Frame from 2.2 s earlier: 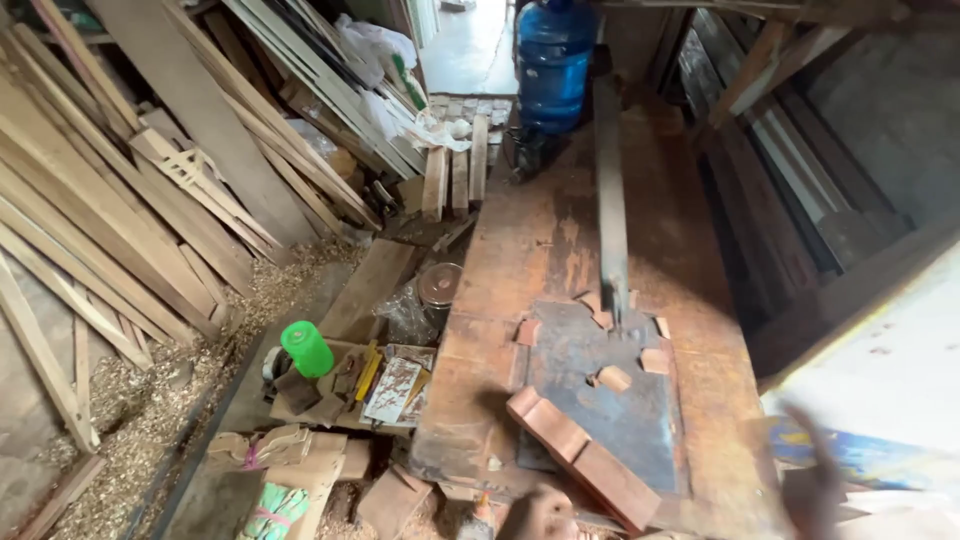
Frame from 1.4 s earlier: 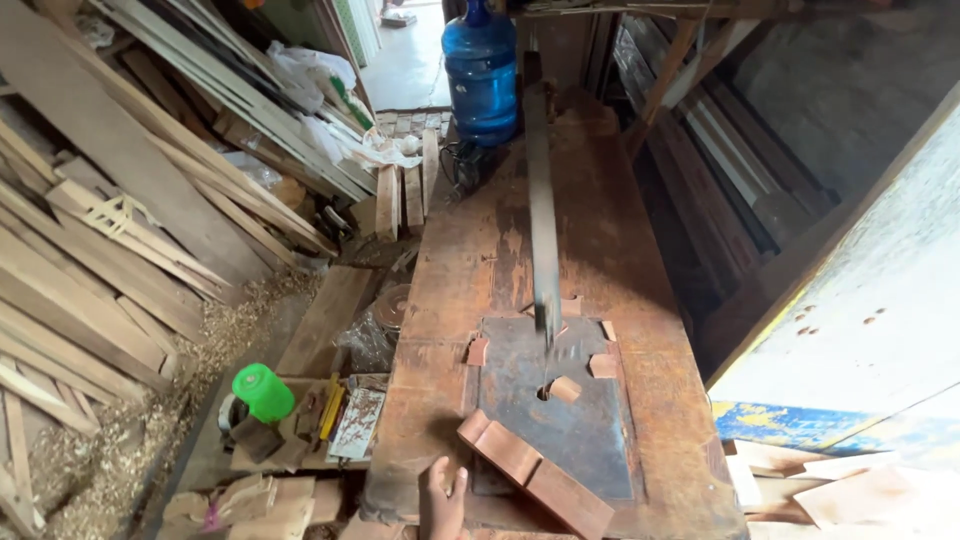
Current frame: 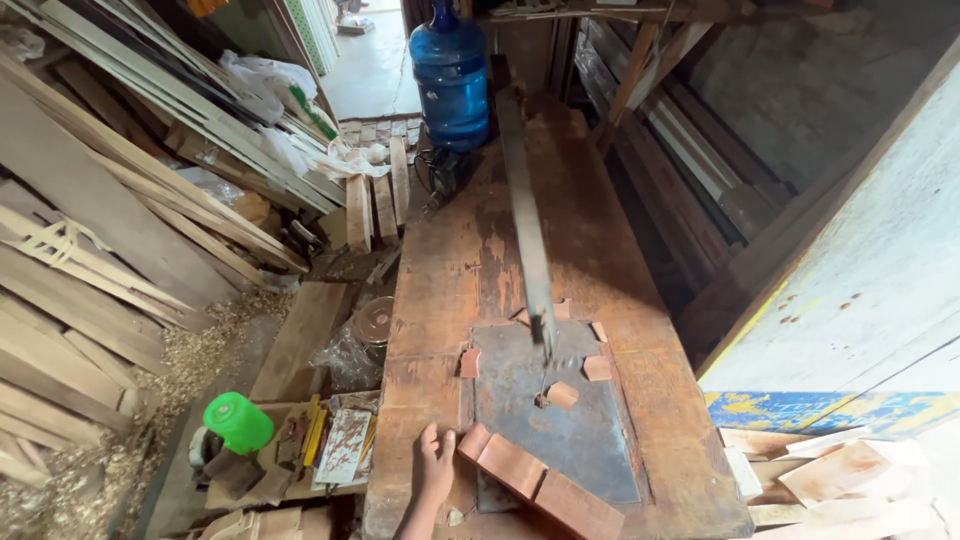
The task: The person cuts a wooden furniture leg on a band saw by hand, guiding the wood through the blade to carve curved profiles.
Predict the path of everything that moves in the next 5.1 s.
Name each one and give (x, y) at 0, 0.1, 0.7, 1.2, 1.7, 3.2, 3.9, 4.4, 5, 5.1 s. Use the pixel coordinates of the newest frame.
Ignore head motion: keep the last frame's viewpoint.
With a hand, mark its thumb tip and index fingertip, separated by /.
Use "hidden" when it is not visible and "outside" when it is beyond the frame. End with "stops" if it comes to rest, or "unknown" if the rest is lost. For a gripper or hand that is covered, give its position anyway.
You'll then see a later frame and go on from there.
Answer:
reddish-brown wooden furniture leg: (540, 484) (540, 484) (547, 499) (591, 459) (594, 444) (582, 437) (579, 435) stops
left hand: (451, 430)/(432, 422) (447, 428)/(429, 418) (480, 462)/(471, 432) (531, 432)/(524, 406) (540, 414)/(519, 386) (543, 397)/(525, 375) stops
right hand: (695, 452)/(715, 418) (697, 450)/(715, 418) outside/(609, 468) (633, 508)/(636, 455) (628, 493)/(627, 435) (620, 495)/(621, 437) (612, 495)/(621, 428) (606, 495)/(617, 438) (599, 493)/(610, 445) (597, 495)/(610, 449)

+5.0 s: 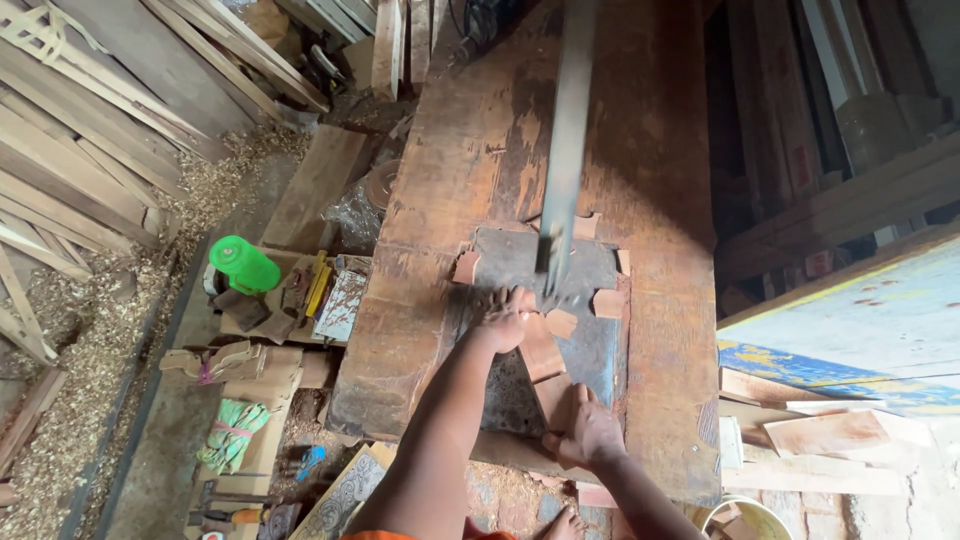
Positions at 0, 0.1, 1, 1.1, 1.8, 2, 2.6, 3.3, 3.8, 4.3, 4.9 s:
reddish-brown wooden furniture leg: (547, 370) (546, 370) (534, 370) (532, 369) (528, 364) (526, 368) (515, 361) (514, 353) (512, 349) (511, 345) (507, 341)
left hand: (525, 316)/(519, 285) (525, 316)/(521, 287) (523, 311)/(524, 286) (523, 311)/(525, 285) (528, 306)/(528, 285) (530, 310)/(528, 285) (521, 303)/(518, 279) (524, 295)/(527, 270) (529, 293)/(525, 266) (523, 287)/(524, 260) (517, 283)/(525, 257)
right hand: (552, 439)/(582, 393) (551, 440)/(581, 397) (522, 438)/(564, 401) (519, 439)/(560, 404) (506, 430)/(550, 400) (505, 431)/(548, 403) (488, 420)/(536, 391) (481, 411)/(531, 387) (478, 404)/(525, 386) (474, 402)/(522, 383) (472, 395)/(520, 379)

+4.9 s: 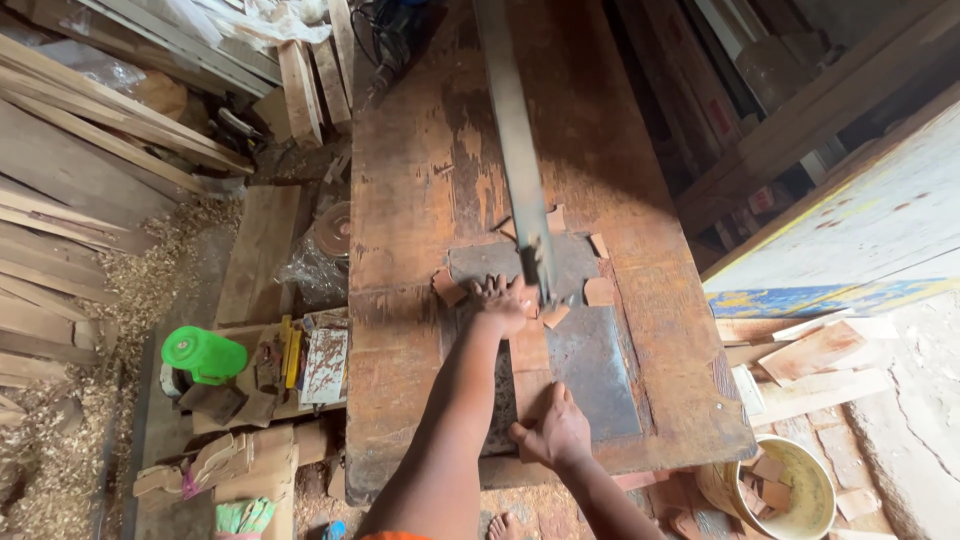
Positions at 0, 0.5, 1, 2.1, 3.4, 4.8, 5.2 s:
reddish-brown wooden furniture leg: (531, 361) (530, 362) (525, 359) (525, 350) (521, 346) stops
left hand: (524, 301)/(522, 272) (524, 300)/(522, 273) (523, 296)/(523, 278) (523, 292)/(522, 261) (513, 294)/(520, 255) stops
right hand: (515, 427)/(555, 395) (512, 426)/(552, 394) (509, 424)/(550, 394) (503, 413)/(546, 386) (496, 406)/(542, 376) stops

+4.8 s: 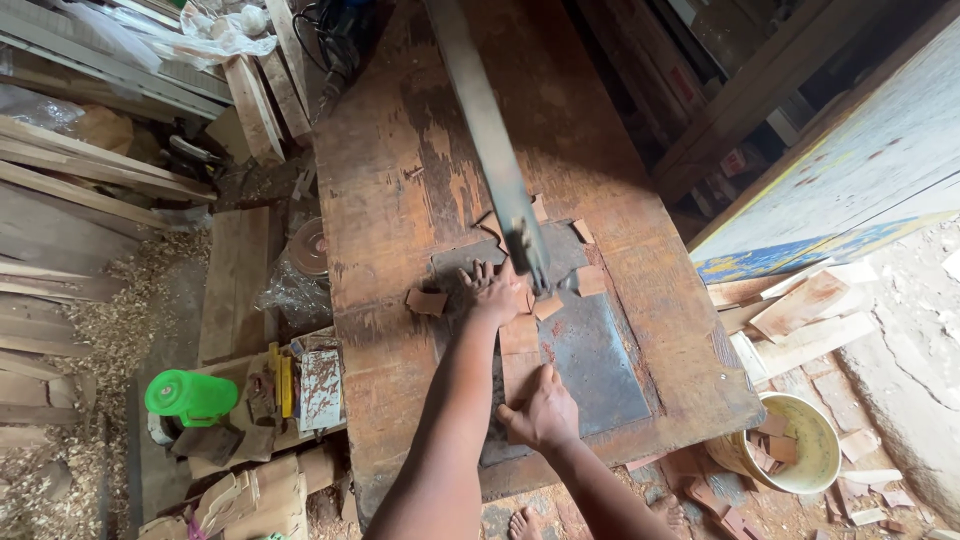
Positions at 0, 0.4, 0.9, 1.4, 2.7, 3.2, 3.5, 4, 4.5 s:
left hand: (505, 300)/(510, 250) (519, 286)/(506, 252) (515, 295)/(511, 250) (514, 284)/(510, 245) (508, 287)/(500, 256) (512, 278)/(504, 251) stops

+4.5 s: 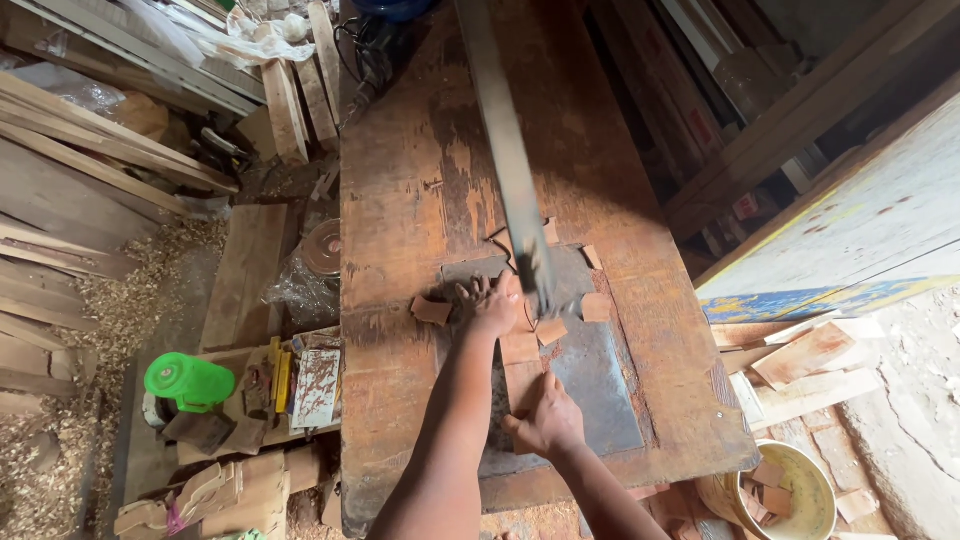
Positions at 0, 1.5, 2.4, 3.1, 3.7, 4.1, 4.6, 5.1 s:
right hand: (507, 421)/(547, 385) (506, 431)/(553, 386) (511, 437)/(551, 391) stops

